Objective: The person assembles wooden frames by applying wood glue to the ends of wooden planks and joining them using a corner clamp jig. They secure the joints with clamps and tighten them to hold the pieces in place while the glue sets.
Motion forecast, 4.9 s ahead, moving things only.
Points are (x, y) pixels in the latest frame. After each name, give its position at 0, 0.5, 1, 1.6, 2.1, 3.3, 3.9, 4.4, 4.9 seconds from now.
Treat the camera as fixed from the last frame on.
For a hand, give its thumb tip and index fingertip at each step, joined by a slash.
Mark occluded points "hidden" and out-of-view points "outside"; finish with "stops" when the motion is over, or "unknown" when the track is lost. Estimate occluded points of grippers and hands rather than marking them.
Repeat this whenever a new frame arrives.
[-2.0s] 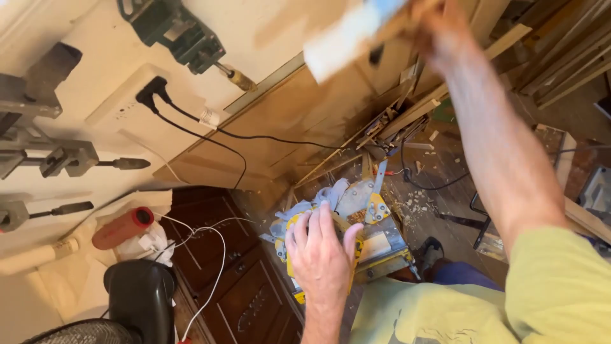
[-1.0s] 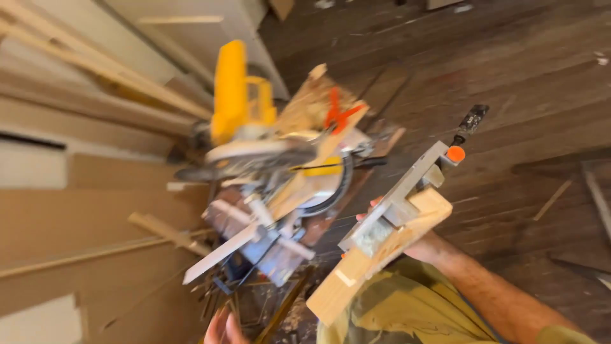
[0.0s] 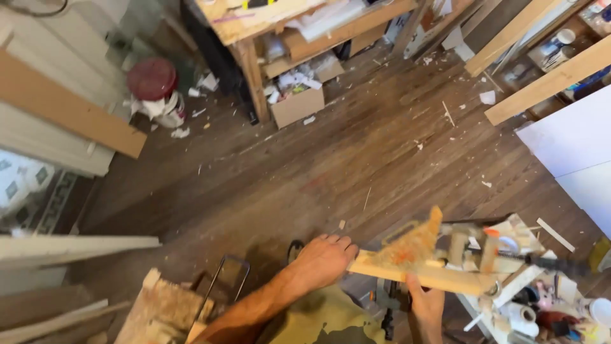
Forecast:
metal corner clamp: (449, 256) (410, 143) (443, 14) outside outside outside outside stops
pine plank with pointed end: (420, 273) (414, 134) (448, 3) outside outside outside stops
paint-stained triangular block: (412, 245) (397, 122) outside outside outside outside outside stops
left hand: (347, 257)/(346, 253) (389, 141)/(377, 136) (424, 21)/(412, 27) outside outside outside outside outside outside
right hand: (414, 270)/(431, 257) (414, 137)/(419, 155) (476, 14)/(462, 31) outside outside outside outside outside outside

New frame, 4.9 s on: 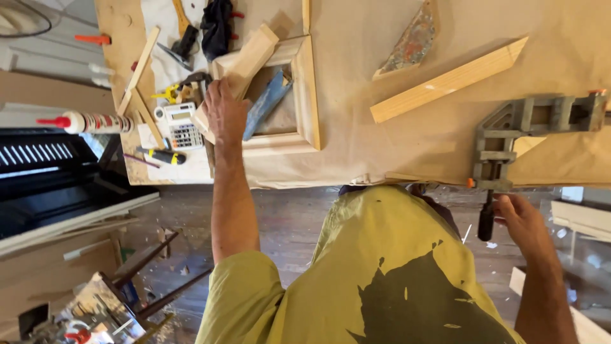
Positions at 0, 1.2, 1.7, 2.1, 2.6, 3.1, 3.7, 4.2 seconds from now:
mitered wooden frame piece: (239, 76) (463, 138) (467, 136) stops
mitered wooden frame piece: hidden (245, 85) (245, 85) (245, 85) (245, 85) (245, 85) (242, 82) outside
left hand: (246, 103)/(224, 78) (429, 147)/(434, 137) (429, 145)/(430, 134) (433, 145)/(434, 136) (436, 144)/(430, 136) (436, 151)/(434, 124) (257, 91)/(236, 76) (247, 46)/(236, 2)
right hand: (504, 197)/(495, 198) (476, 213)/(486, 206) (487, 208)/(491, 204) (486, 204)/(486, 202) (478, 206)/(476, 204) (482, 208)/(482, 205) (515, 212)/(500, 207) (522, 218)/(503, 211)

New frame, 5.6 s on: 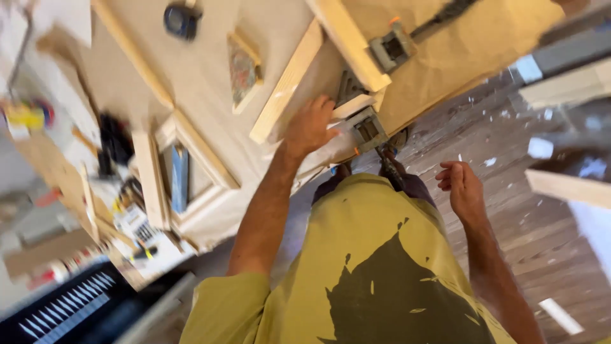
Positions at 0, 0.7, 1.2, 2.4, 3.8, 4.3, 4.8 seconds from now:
mitered wooden frame piece: (329, 118) (238, 273) outside outside outside outside outside
left hand: (342, 132)/(334, 101) (253, 275)/(253, 256) outside outside outside outside outside
right hand: (461, 165)/(443, 167) (264, 234)/(260, 225) (155, 316)/(164, 308) (65, 227)/(70, 234) unknown

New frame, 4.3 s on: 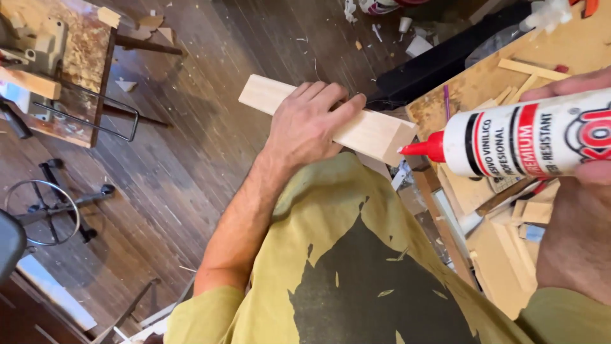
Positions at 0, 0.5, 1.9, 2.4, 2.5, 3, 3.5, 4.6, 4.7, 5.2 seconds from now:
mitered wooden frame piece: (327, 119) (316, 126) stops
white glue bottle with red nozzle: hidden hidden (518, 152) (508, 152) (512, 151) (504, 151) (512, 123) (516, 126) (516, 127) (509, 138)
left hand: (345, 122)/(363, 105) (335, 122)/(349, 108) (334, 134)/(348, 116) (334, 129)/(349, 113) (333, 127)/(351, 113) (331, 128)/(347, 110) (332, 128)/(347, 109) (328, 127)/(344, 110) (327, 127)/(345, 109) (332, 124)/(345, 110)

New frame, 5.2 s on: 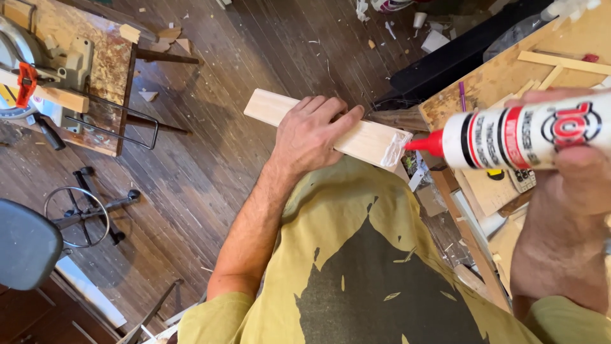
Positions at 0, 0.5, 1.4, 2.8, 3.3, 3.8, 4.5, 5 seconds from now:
mitered wooden frame piece: (327, 129) (326, 130) (324, 134) (403, 205) (438, 278) outside outside outside
white glue bottle with red nozzle: (530, 134) (521, 155) (598, 116) hidden hidden (544, 75) stops
left hand: (344, 126)/(357, 111) (343, 127)/(361, 114) (338, 136)/(355, 118) (412, 203)/(430, 195) (428, 289)/(442, 278) outside outside outside
right hand: (558, 172)/(534, 112) (544, 188)/(543, 147) outside (455, 257)/(438, 189) (452, 326)/(507, 302) outside outside outside

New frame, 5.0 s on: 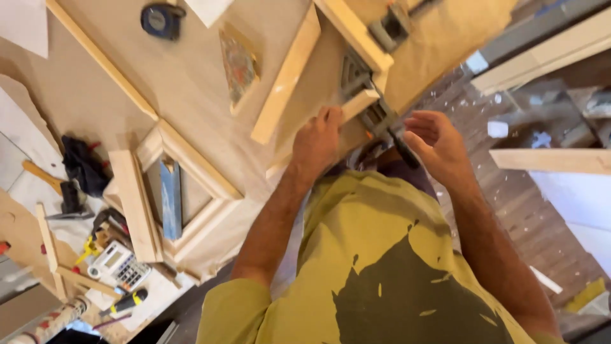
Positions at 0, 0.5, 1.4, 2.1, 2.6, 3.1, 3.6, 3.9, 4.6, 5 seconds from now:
mitered wooden frame piece: (325, 131) (333, 115) stops
left hand: (337, 122)/(333, 111) (350, 104)/(348, 96) (346, 106)/(343, 83) (344, 102)/(344, 82) (344, 104)/(346, 83) stops
right hand: (403, 134)/(416, 110) (394, 151)/(405, 133) (410, 135)/(395, 146) (406, 140)/(395, 148) (400, 148)/(399, 148) (411, 135)/(395, 154) (390, 148)/(397, 143) (409, 129)/(391, 152) (405, 137)/(394, 156) (392, 143)/(398, 138)

